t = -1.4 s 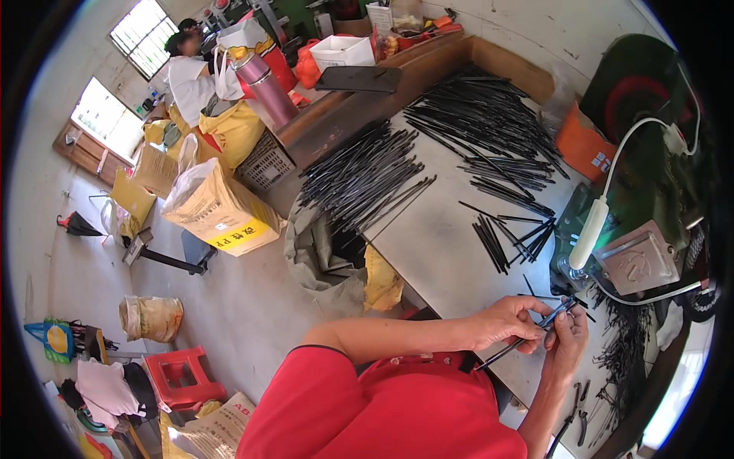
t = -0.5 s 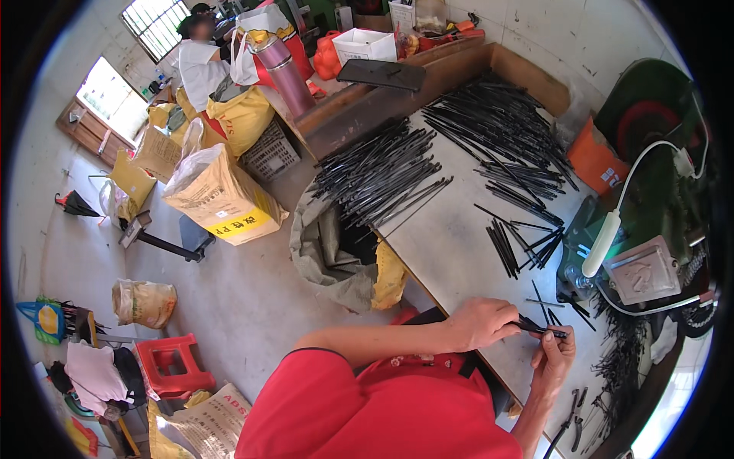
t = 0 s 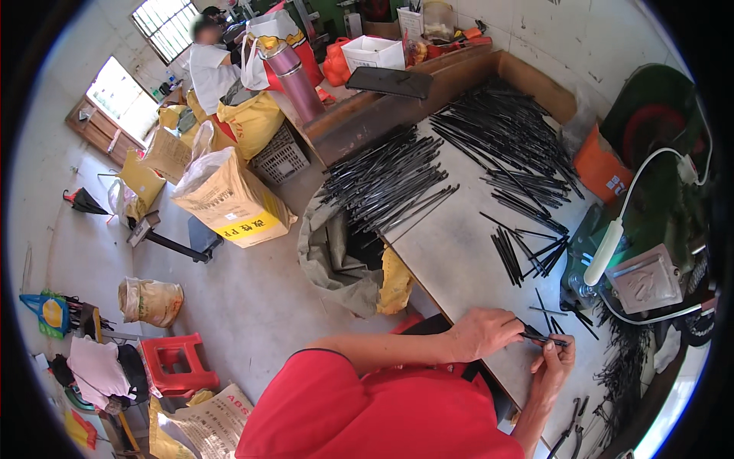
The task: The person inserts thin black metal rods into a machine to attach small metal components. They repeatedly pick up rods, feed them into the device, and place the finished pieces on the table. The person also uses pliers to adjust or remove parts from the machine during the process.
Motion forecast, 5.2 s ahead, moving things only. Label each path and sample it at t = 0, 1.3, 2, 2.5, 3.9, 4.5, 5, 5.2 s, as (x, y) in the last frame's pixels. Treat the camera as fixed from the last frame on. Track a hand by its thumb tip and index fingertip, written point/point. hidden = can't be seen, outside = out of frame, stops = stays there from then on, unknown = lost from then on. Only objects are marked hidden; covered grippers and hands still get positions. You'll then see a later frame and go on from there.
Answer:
black hinged rib assembly: (534, 335) (534, 334) (534, 334) (533, 334) (579, 293) (585, 283) stops
left hand: (517, 341)/(516, 330) (517, 337)/(517, 329) (517, 338)/(518, 329) (517, 338)/(514, 331) (558, 269)/(555, 264) (574, 267)/(568, 258) stops
right hand: (550, 341)/(553, 337) (552, 340)/(554, 328) (553, 339)/(555, 327) (552, 340)/(554, 327) (597, 316)/(590, 312) (600, 315)/(596, 308) stops

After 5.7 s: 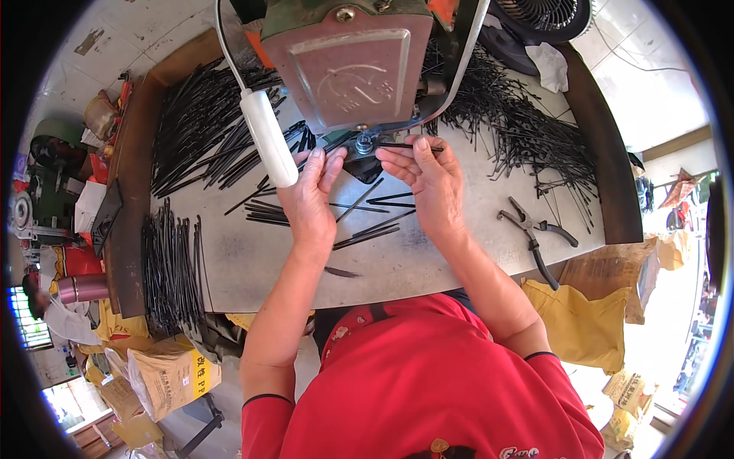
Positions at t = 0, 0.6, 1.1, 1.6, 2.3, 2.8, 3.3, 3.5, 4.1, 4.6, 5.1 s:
black hinged rib assembly: (361, 138) (363, 137) (365, 138) (365, 136) (363, 137) (363, 137) (359, 139) (360, 137) (307, 171) (317, 216) (329, 226)
left hand: (318, 152)/(309, 153) (326, 154)/(322, 157) (331, 155)/(322, 157) (333, 152)/(321, 152) (325, 154)/(316, 155) (331, 152)/(322, 153) (329, 147)/(316, 146) (326, 147)/(311, 140) (279, 154)/(291, 149) (306, 173)/(317, 163) (324, 173)/(329, 165)
right hand: (425, 138)/(411, 144) (424, 145)/(410, 145) (423, 140)/(411, 141) (424, 138)/(412, 140) (414, 139)/(402, 143) (423, 139)/(410, 140) (419, 124)/(405, 131) (418, 113)/(404, 119) (485, 203)/(500, 181) (531, 227)/(536, 209) (549, 177)/(547, 164)

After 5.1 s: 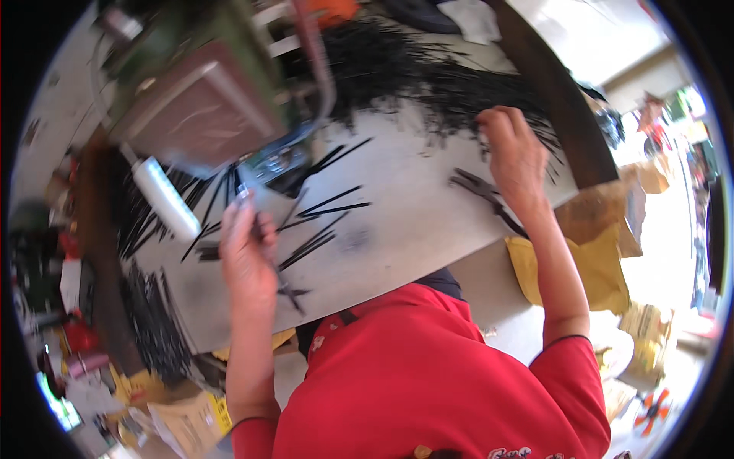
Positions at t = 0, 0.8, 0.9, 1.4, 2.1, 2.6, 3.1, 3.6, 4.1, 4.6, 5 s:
black hinged rib assembly: (266, 250) (281, 224) (280, 224) (281, 225) (281, 227) (304, 229) (302, 229) (282, 225) stops
long thin black wire rod: hidden (329, 224) (330, 224) (333, 219) (338, 214) (344, 221) (339, 220) (339, 218) (334, 218) (340, 214) (344, 210)
left hand: (245, 201)/(251, 192) (273, 168)/(272, 161) (273, 167)/(272, 160) (273, 165)/(272, 159) (278, 174)/(274, 176) (287, 175)/(278, 184) (280, 177)/(278, 177) (274, 171)/(270, 166) stops
right hand: (488, 135)/(480, 122) (290, 162)/(290, 171) (290, 161)/(290, 169) (287, 160)/(285, 165) (289, 168)/(294, 176) (303, 176)/(297, 183) (303, 175)/(299, 180) (290, 164)/(291, 171) (288, 159)/(288, 167) stops

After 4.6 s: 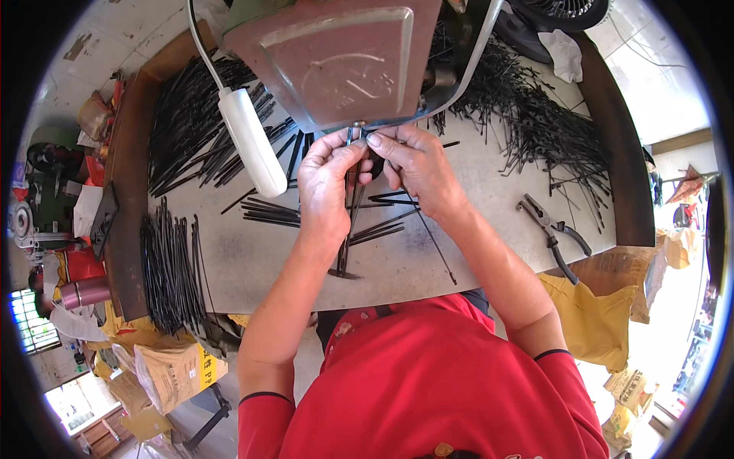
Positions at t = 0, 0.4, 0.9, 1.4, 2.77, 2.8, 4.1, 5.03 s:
black hinged rib assembly: (351, 204) (350, 203) (351, 204) (351, 206) (373, 209) (373, 209) (358, 212) (323, 230)
long thin black wire rod: (416, 209) (421, 206) (415, 208) (448, 198) (423, 207) (423, 206) (396, 225) hidden
left hand: (360, 144)/(356, 136) (359, 141)/(355, 135) (359, 144)/(354, 135) (362, 144)/(355, 142) (369, 146)/(350, 154) (369, 145)/(349, 153) (355, 152)/(344, 155) (304, 194)/(292, 190)
right hand: (376, 138)/(369, 143) (377, 139)/(368, 144) (376, 138)/(367, 140) (375, 138)/(373, 148) (385, 146)/(376, 154) (385, 145)/(376, 154) (374, 154)/(365, 165) (346, 231)/(349, 258)

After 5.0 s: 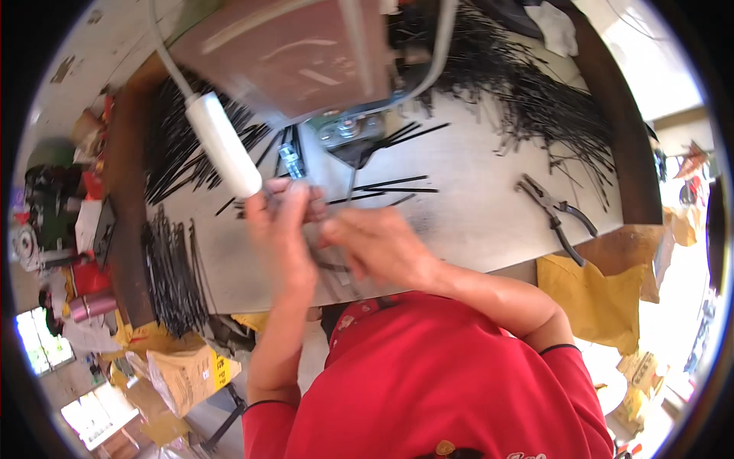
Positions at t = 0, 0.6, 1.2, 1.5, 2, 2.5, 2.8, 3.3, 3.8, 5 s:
black hinged rib assembly: (312, 224) (302, 211) (310, 201) (308, 192) (329, 178) (331, 177) (330, 179) (337, 177) (335, 176) (336, 157)
short thin wire hook: hidden hidden (448, 128) (448, 125) (392, 156) (367, 139) stops
left hand: (290, 189)/(279, 186) (322, 199)/(313, 192) (321, 188)/(317, 184) (316, 183)/(312, 164) (336, 143)/(338, 128) (337, 140)/(339, 126) (336, 139)/(340, 125) (340, 142)/(343, 128) stops
right hand: (334, 223)/(341, 250) (441, 102)/(445, 102) (476, 148)/(478, 146) (466, 128)/(470, 126) (401, 156)/(402, 147) (379, 151)/(379, 140) (378, 150)/(378, 138) (380, 154)/(376, 136) (376, 154)/(374, 141) (381, 147)/(375, 137)

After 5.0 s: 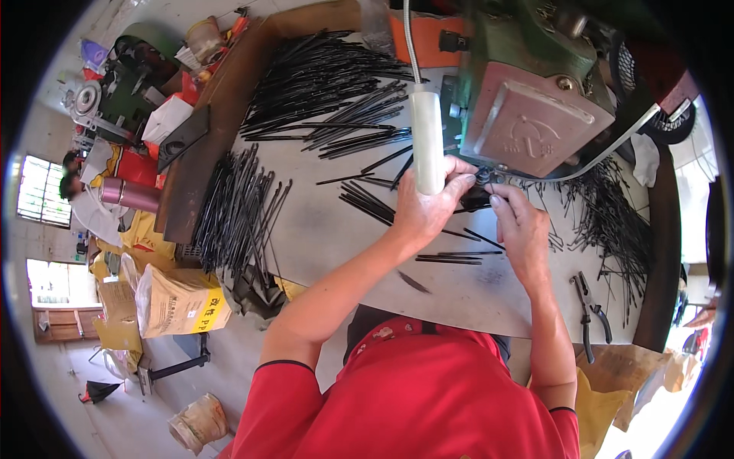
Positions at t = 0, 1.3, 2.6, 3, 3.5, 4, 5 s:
black hinged rib assembly: (456, 193) (240, 196) hidden hidden hidden hidden hidden
long black metal rod: hidden hidden (434, 223) (447, 229) (446, 230) (446, 230) (452, 231)
left hand: (470, 180)/(469, 174) (237, 231)/(237, 217) (468, 176)/(466, 164) (472, 180)/(469, 167) stops
right hand: (495, 203)/(493, 192) (530, 274)/(525, 247) (498, 191)/(486, 192) (496, 195)/(484, 192) (493, 193)/(482, 189) (495, 196)/(482, 195) (487, 198)/(482, 195)

